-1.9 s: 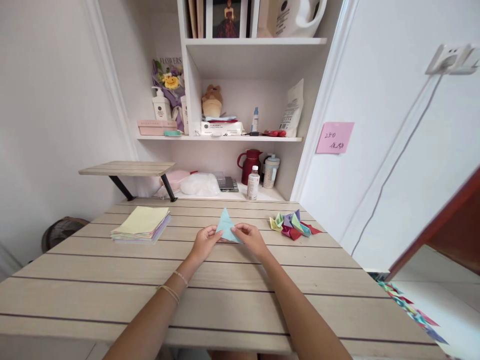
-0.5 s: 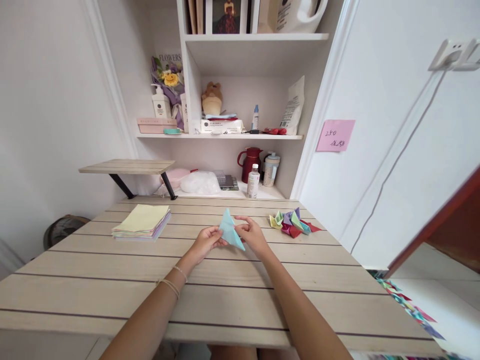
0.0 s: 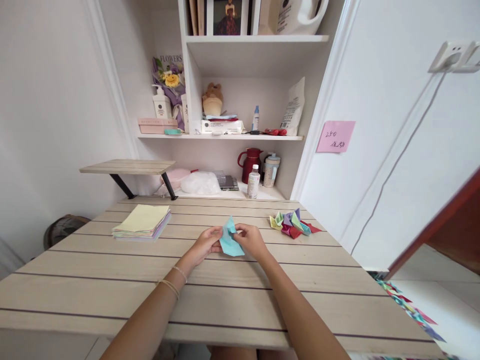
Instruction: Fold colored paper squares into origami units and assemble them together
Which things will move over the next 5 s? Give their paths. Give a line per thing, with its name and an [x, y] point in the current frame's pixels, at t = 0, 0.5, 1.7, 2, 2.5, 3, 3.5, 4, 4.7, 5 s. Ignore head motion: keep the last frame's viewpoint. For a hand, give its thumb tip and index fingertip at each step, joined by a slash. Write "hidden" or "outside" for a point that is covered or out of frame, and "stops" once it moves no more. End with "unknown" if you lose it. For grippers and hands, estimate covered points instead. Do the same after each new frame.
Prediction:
light blue origami paper: [230, 240] [232, 248] [228, 234] [227, 240] [229, 243] [230, 239] [225, 224] [233, 229] [226, 233] [228, 228]
right hand: [234, 237]/[229, 234] [239, 244]/[224, 235] [234, 234]/[235, 238] [234, 233]/[235, 231] [228, 242]/[231, 233] [236, 229]/[240, 220] [232, 228]/[229, 232] [229, 235]/[235, 238] [230, 237]/[228, 229] [232, 233]/[232, 234]

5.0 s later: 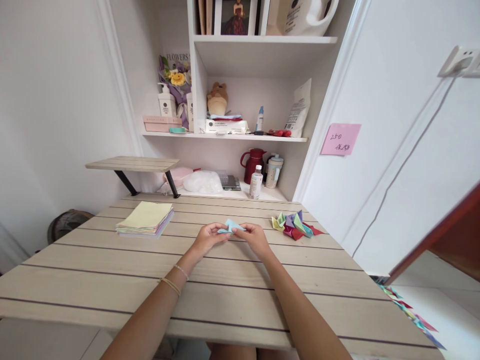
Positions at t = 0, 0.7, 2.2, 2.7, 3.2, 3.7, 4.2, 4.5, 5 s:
light blue origami paper: [230, 227] [228, 229] [232, 231] [230, 235] [232, 245] [225, 236] [230, 238] [225, 236] [229, 233]
left hand: [229, 237]/[227, 231] [225, 230]/[220, 223] [229, 234]/[229, 236] [224, 228]/[231, 237] [230, 236]/[235, 242] [225, 232]/[224, 230] [230, 234]/[227, 228] [224, 231]/[223, 227] [225, 230]/[228, 226]
right hand: [235, 232]/[234, 233] [234, 233]/[234, 223] [236, 234]/[233, 222] [237, 237]/[229, 225] [235, 242]/[225, 237] [233, 243]/[228, 234] [235, 233]/[235, 230] [231, 243]/[230, 232] [233, 235]/[233, 228]

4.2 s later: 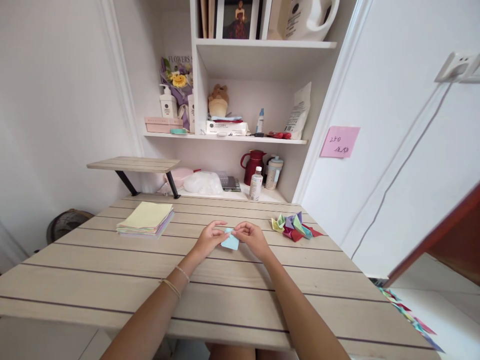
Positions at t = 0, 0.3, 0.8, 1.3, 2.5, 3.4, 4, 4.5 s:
light blue origami paper: [230, 239] [226, 237] [229, 233] [229, 231] [227, 231] [228, 225] [231, 233] [229, 230]
right hand: [235, 234]/[236, 231] [232, 244]/[230, 233] [234, 235]/[234, 229] [234, 235]/[232, 229] [235, 230]/[233, 234] [234, 232]/[232, 228] stops

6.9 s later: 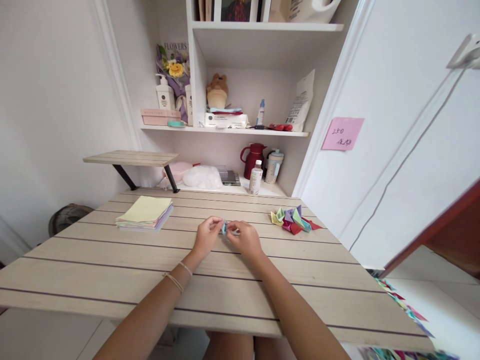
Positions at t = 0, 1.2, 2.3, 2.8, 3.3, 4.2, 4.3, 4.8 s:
light blue origami paper: [224, 229] [228, 230] [221, 220] [227, 221] [229, 226] [291, 211] stops
yellow paper square: [145, 209] [145, 209] [145, 209] [145, 209] [145, 209] [145, 209] [143, 210] [157, 197]
right hand: [229, 232]/[225, 229] [231, 231]/[231, 232] [226, 230]/[226, 227] [235, 225]/[231, 219] [237, 228]/[233, 220] [291, 218]/[295, 215] [294, 218]/[299, 214] [267, 216]/[272, 204]

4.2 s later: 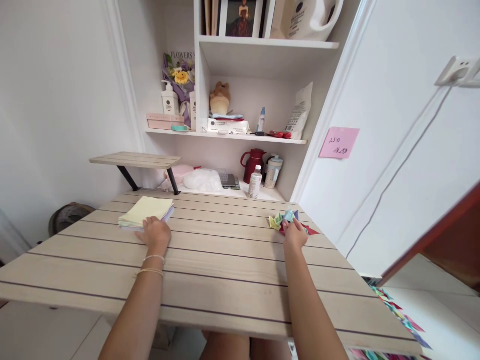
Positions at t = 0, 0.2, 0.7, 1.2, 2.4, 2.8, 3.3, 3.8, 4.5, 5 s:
yellow paper square: [147, 210] [147, 210] [161, 198] [235, 222] [229, 216] [222, 215] [225, 221] [229, 215] [227, 218] [226, 219]
right hand: [289, 222]/[294, 219] [292, 222]/[297, 218] [265, 219]/[271, 208] [242, 234]/[234, 225] [241, 220]/[245, 212] [233, 227]/[230, 216] [236, 230]/[236, 229] stops

